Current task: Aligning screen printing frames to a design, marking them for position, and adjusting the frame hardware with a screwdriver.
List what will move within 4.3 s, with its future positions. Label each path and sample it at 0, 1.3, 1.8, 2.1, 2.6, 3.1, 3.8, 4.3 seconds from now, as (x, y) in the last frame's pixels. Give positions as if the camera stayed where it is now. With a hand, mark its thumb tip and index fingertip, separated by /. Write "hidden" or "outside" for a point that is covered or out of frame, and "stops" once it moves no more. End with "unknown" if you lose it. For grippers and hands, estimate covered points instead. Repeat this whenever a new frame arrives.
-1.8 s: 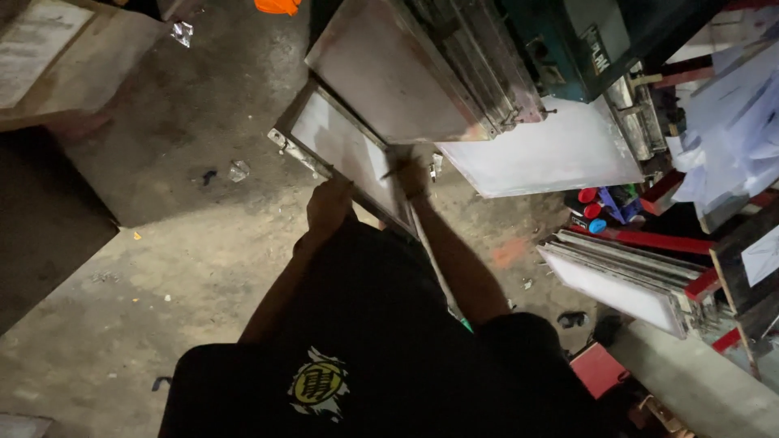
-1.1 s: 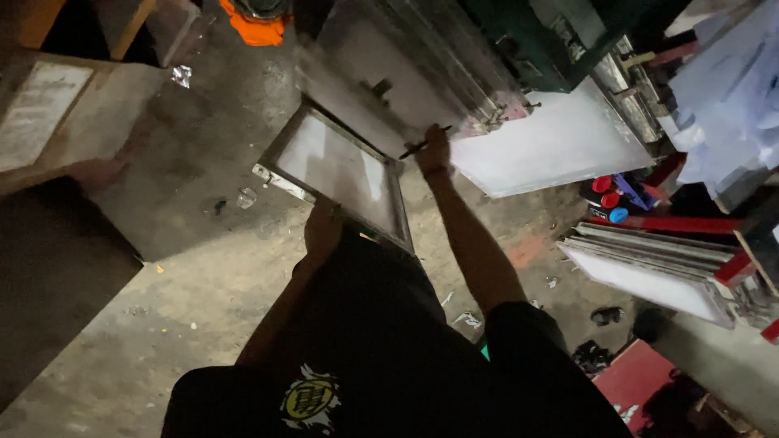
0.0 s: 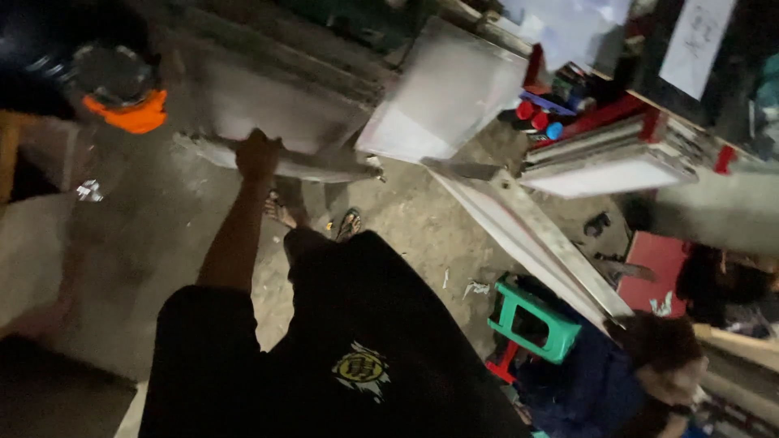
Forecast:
small metal-framed mesh screen: (286, 161) (308, 140) stops
large red-edged mesh screen frame with bracket: (523, 237) (575, 295) (701, 240) (750, 163) (772, 41) outside outside outside
black pen: hidden hidden hidden (683, 280) outside outside outside outside
left hand: (277, 140)/(265, 147) (486, 301)/(501, 261) (642, 188)/(637, 179) (690, 110)/(670, 109) (717, 40)/(687, 40) (772, 6)/(727, 8) (759, 79)/(732, 79) (722, 135)/(704, 140)
right hand: (577, 292)/(592, 289) (616, 294)/(600, 302) (765, 383)/(768, 380) (690, 264)/(694, 273) outside/(777, 137) outside/(775, 107) outside outside

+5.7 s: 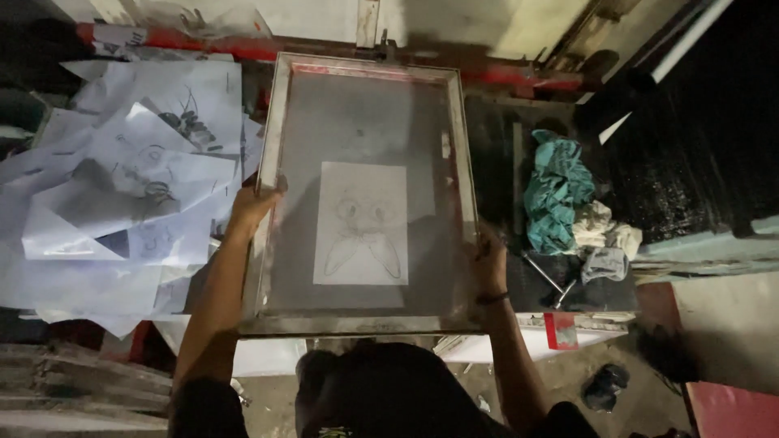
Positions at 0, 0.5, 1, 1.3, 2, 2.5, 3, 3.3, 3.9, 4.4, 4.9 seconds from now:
black pen: (480, 247) (477, 242) (475, 236) (473, 235) (472, 235) (472, 233) (470, 232) (473, 235) (472, 229) (477, 236) (478, 238)
right hand: (463, 243)/(473, 230) (460, 230)/(465, 226) (457, 234)/(461, 225) (453, 232)/(460, 227) (453, 232)/(459, 224) (453, 232)/(459, 228) (450, 231)/(462, 231) (454, 232)/(459, 224) (450, 226)/(459, 222) (456, 233)/(465, 220) (455, 236)/(470, 219)

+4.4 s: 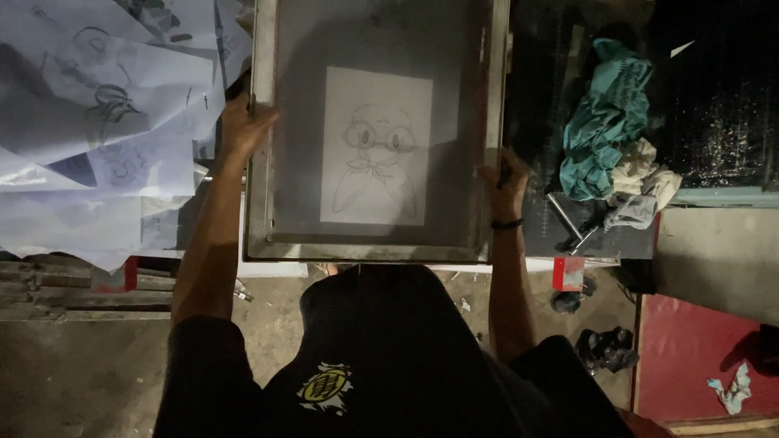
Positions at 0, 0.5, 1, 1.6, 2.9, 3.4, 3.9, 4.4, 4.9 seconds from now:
large red-edged mesh screen frame with bracket: (377, 109) (377, 106) (378, 101) (374, 105) (373, 181) (196, 267) (142, 345) (160, 351) (179, 353)
black pen: (503, 173) (502, 173) hidden hidden hidden hidden (426, 231) (420, 197) (410, 206)
metal T-handle socket wrench: (565, 220) (565, 220) (565, 220) (565, 220) (565, 220) (565, 220) (565, 220) (565, 220) (549, 207)
left hand: (284, 111)/(265, 94) (286, 105)/(260, 94) (285, 116)/(256, 96) (282, 105)/(257, 94) (244, 242)/(210, 226) (69, 392)/(83, 377) outside outside outside
right hand: (480, 167)/(492, 151) (477, 168)/(498, 150) (479, 164)/(489, 149) (474, 164)/(489, 147) (512, 276)/(508, 287) (457, 251)/(463, 249) (415, 216)/(411, 211) (419, 185)/(420, 175) (546, 202)/(560, 196)

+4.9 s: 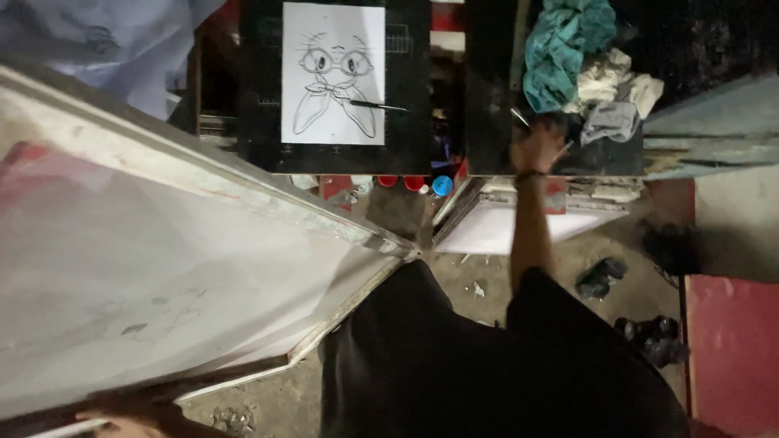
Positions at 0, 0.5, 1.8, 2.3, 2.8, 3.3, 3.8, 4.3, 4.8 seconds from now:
large red-edged mesh screen frame with bracket: (170, 274) (211, 253) (193, 329) (197, 322) (183, 382) (207, 417) (196, 427) (203, 402) (219, 403)
metal T-handle socket wrench: (531, 127) (478, 176) (75, 343) (59, 362) outside outside outside (139, 314) (168, 312)
left hand: (93, 382)/(107, 392) (125, 379)/(145, 380) (149, 433)/outside (150, 432)/outside outside outside outside outside outside
right hand: (531, 128)/(545, 120) (487, 132)/(474, 121) (164, 250)/(123, 192) (151, 270)/(107, 219) (230, 389)/(147, 301) (105, 404)/(62, 417) (145, 340)/(99, 344) (176, 230)/(171, 214) (215, 264)/(209, 292)

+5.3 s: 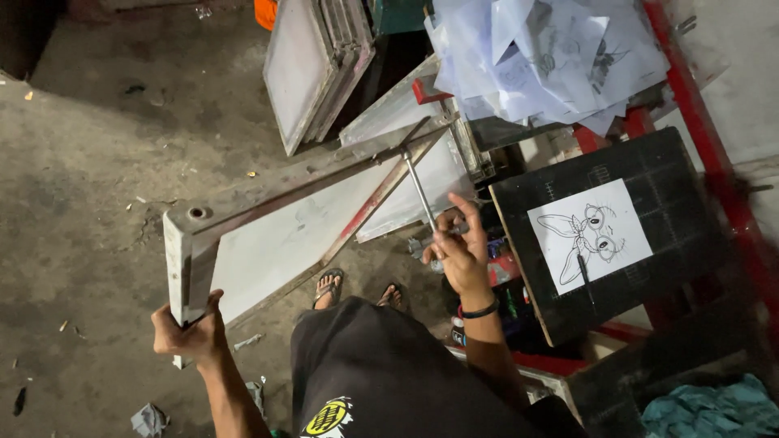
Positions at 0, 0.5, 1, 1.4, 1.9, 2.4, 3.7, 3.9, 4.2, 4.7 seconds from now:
large red-edged mesh screen frame with bracket: (298, 234) (297, 234) (272, 263) (268, 261) (268, 259) (273, 278) (260, 253) (259, 250) (260, 258) (263, 256)
metal T-handle socket wrench: (422, 200) (420, 197) (378, 240) (330, 258) (325, 272) (314, 283) (291, 284) (297, 279) (304, 286) (294, 279)
left hand: (225, 287)/(182, 308) (229, 291)/(195, 313) (187, 337)/(174, 341) (218, 330)/(200, 333) (217, 312)/(210, 313) (221, 387)/(224, 334) (265, 261)/(269, 256) (266, 259)/(266, 253) (267, 261)/(263, 256) (271, 267)/(258, 250)
right hand: (436, 238)/(457, 192) (442, 216)/(420, 209) (385, 239)/(386, 250) (336, 258)/(330, 265) (324, 266)/(316, 275) (311, 276)/(315, 283) (301, 300)/(304, 286) (307, 281)/(307, 284) (315, 279)/(320, 281) (310, 279)/(306, 293)

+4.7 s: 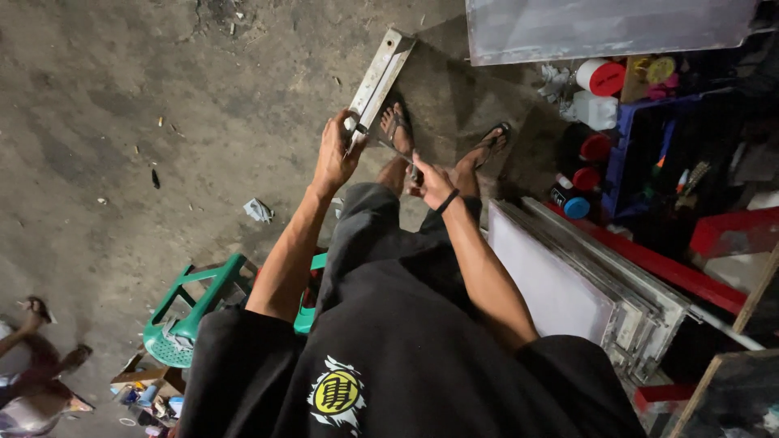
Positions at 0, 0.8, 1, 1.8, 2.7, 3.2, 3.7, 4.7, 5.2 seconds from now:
metal T-handle socket wrench: (392, 148) (401, 152) (397, 148) (403, 134) (401, 156) (405, 157) (397, 150) stops
left hand: (366, 138)/(349, 111) (364, 134)/(369, 123) (362, 134)/(366, 124) (364, 131)/(349, 104) (372, 153)/(352, 114) (372, 142)/(374, 124) (366, 136)/(367, 114) (363, 135)/(356, 105) (364, 139)/(358, 107)
right hand: (412, 152)/(405, 168) (408, 155)/(415, 169) (413, 150)/(420, 148) (418, 156)/(417, 154) (409, 166)/(418, 181) (410, 165)/(422, 186) (398, 159)/(401, 157) (405, 176)/(408, 176) (405, 166)/(411, 163)

